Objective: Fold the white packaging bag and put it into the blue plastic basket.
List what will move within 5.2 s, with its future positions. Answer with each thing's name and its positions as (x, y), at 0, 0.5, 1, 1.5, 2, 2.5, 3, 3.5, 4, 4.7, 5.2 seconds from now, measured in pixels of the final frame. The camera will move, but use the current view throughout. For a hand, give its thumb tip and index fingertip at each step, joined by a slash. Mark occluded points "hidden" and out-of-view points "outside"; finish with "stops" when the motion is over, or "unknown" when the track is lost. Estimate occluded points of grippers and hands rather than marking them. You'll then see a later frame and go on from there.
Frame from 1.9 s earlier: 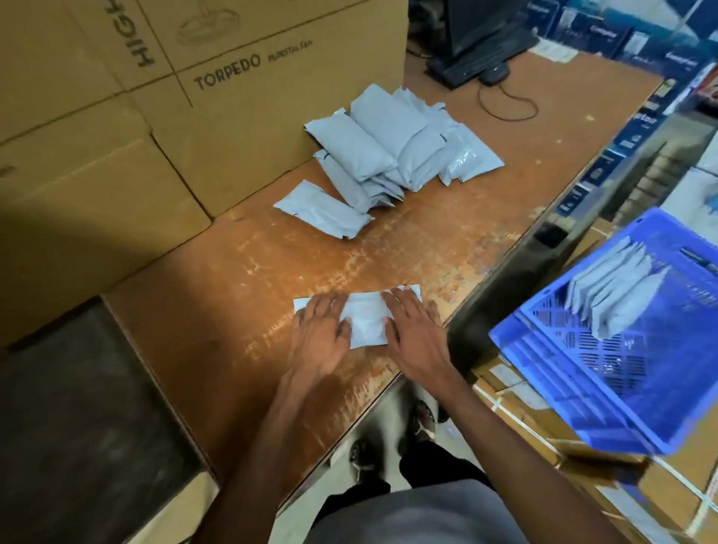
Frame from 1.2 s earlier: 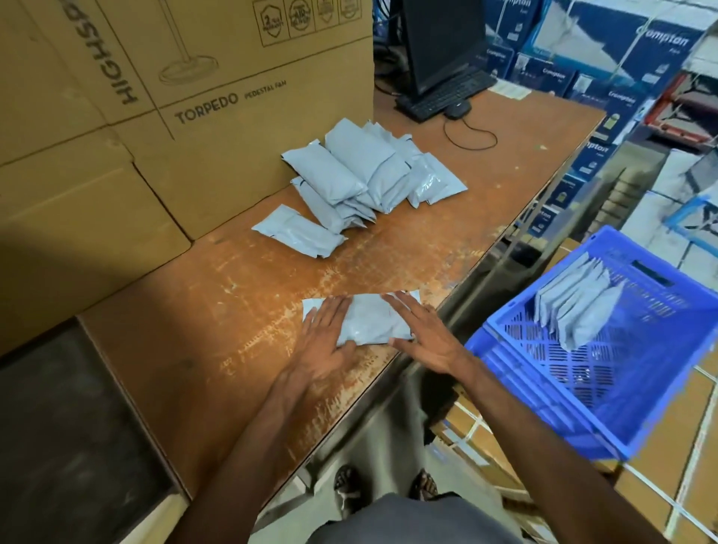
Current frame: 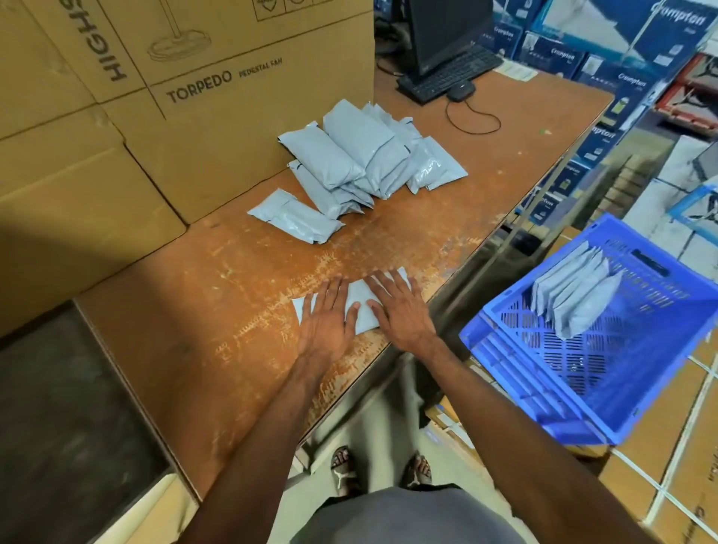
white packaging bag: (358, 303) (359, 302) (390, 291) (532, 253) (600, 275) (617, 300) (604, 312) (596, 311) (602, 317) (608, 311) (606, 312)
left hand: (352, 303)/(342, 280) (355, 301)/(347, 280) (386, 296)/(393, 278) (543, 253)/(533, 234) (623, 286)/(608, 262) (632, 297)/(626, 279) (606, 297)/(599, 284) (588, 293)/(595, 276) (585, 294)/(599, 281) (590, 296)/(602, 282) (573, 317)/(579, 290)
right hand: (372, 299)/(371, 278) (370, 298)/(372, 275) (423, 296)/(417, 274) (580, 290)/(583, 281) (626, 318)/(637, 308) (621, 316)/(626, 317) (604, 315)/(607, 318) (597, 290)/(622, 306) (591, 298)/(626, 308) (609, 298)/(634, 308) (599, 324)/(618, 316)

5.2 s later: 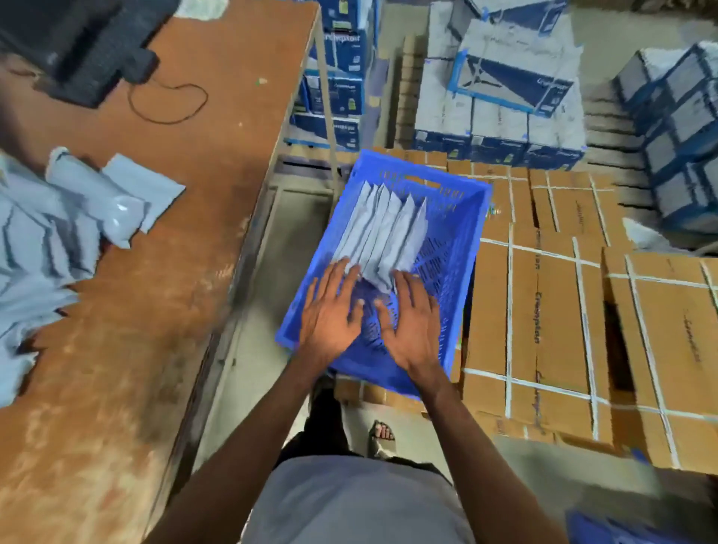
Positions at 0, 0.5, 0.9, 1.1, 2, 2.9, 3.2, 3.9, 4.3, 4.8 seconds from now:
white packaging bag: (11, 376) (11, 376) (11, 376) (11, 376) outside (12, 468) (63, 460) (70, 463) (75, 464) (79, 462)
left hand: (358, 303)/(353, 269) (265, 463)/(231, 434) outside outside outside outside outside outside outside outside
right hand: (380, 300)/(398, 276) (295, 430)/(291, 381) (183, 537)/(164, 487) outside/(117, 507) (25, 423)/outside outside (34, 429)/(21, 415) (2, 477)/(2, 457) (11, 474)/(0, 454) (20, 471)/(2, 454)

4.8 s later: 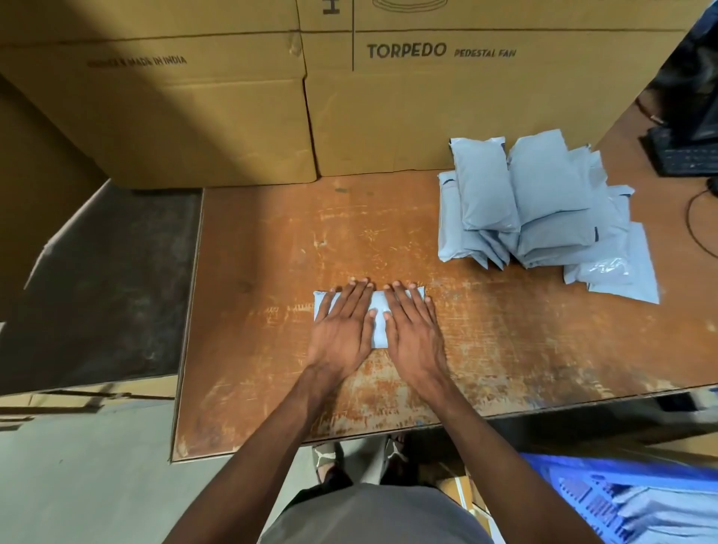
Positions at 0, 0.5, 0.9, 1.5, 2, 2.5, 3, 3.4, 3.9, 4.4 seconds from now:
white packaging bag: (374, 319) (372, 325) (366, 322) (366, 315) (369, 323) (372, 340) (373, 345) (380, 361) (370, 344) (368, 338)
left hand: (368, 311)/(367, 285) (361, 308)/(361, 282) (352, 315)/(349, 287) (352, 313)/(349, 286) (354, 313)/(352, 285) (358, 335)/(352, 300) (346, 331)/(347, 321) (359, 379)/(364, 360) (346, 351)/(353, 331) (357, 321)/(353, 299)
right hand: (392, 313)/(392, 289) (393, 311)/(394, 285) (374, 313)/(376, 290) (374, 312)/(375, 286) (375, 311)/(375, 287) (398, 334)/(388, 287) (405, 326)/(393, 320) (411, 364)/(400, 357) (404, 344)/(401, 326) (384, 317)/(384, 296)

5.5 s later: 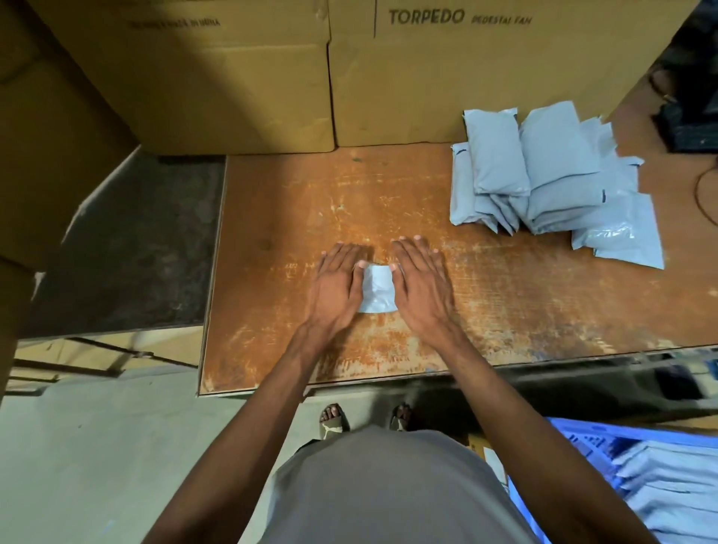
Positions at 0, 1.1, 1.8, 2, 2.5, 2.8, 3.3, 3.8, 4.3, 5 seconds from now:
white packaging bag: (378, 288) (373, 288) (380, 282) (391, 278) (450, 330) (522, 386) (699, 519) outside outside outside
left hand: (357, 262)/(360, 248) (356, 272)/(356, 255) (359, 296)/(358, 252) (359, 293)/(367, 249) (425, 312)/(449, 295) (490, 356)/(539, 336) (626, 504)/(665, 489) outside outside outside
right hand: (399, 264)/(399, 244) (380, 271)/(378, 254) (404, 292)/(396, 260) (411, 285)/(405, 263) (439, 352)/(470, 328) (512, 421)/(545, 401) outside outside outside outside

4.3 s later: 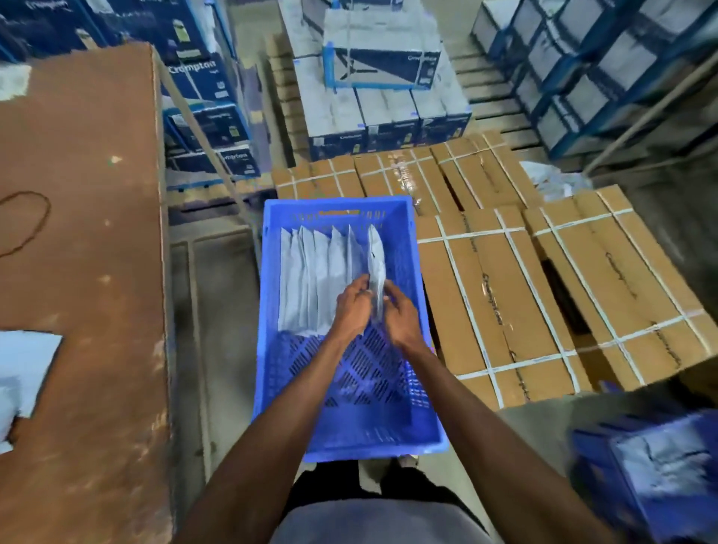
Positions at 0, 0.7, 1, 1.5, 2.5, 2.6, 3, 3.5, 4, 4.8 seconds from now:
left hand: (366, 296)/(371, 282) (361, 271)/(374, 248) (360, 269)/(370, 251) (348, 272)/(357, 249) outside/(299, 527) outside outside outside outside outside
right hand: (386, 301)/(382, 283) (366, 289)/(374, 277) (368, 293)/(374, 278) (363, 307)/(373, 287) (366, 496)/(345, 463) (357, 531)/(331, 496) outside outside outside outside

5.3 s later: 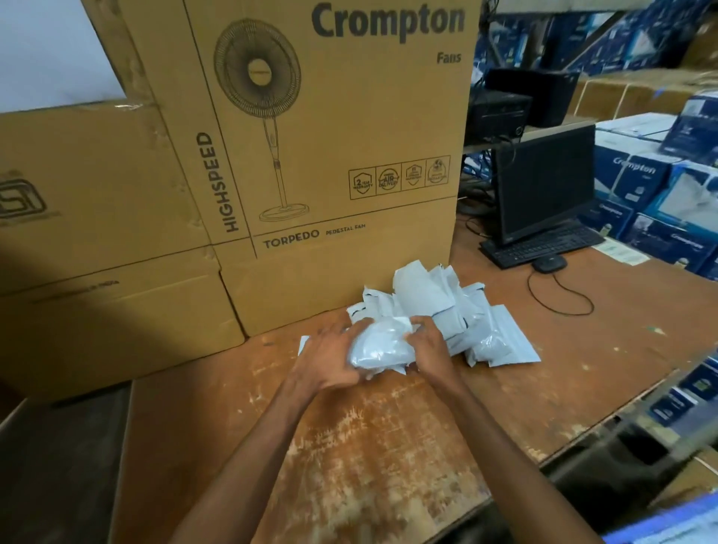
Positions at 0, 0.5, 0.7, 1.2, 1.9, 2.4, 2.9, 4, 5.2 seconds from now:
white packaging bag: (367, 345) (349, 416) (347, 419) (346, 426) (345, 424) (344, 426) (341, 423) (340, 427) (350, 439)
left hand: (365, 369)/(369, 318) (356, 430)/(358, 387) (354, 396)/(354, 378) (355, 404)/(352, 390) (338, 397)/(336, 379) (334, 401)/(334, 391) (325, 398)/(324, 379) (325, 414)/(322, 390) (337, 422)/(337, 408)
right hand: (406, 333)/(407, 323) (381, 399)/(382, 386) (373, 395)/(373, 384) (372, 403)/(369, 389) (352, 397)/(352, 384) (348, 402)/(347, 389) (347, 396)/(348, 385) (360, 417)/(352, 387) (361, 420)/(361, 406)

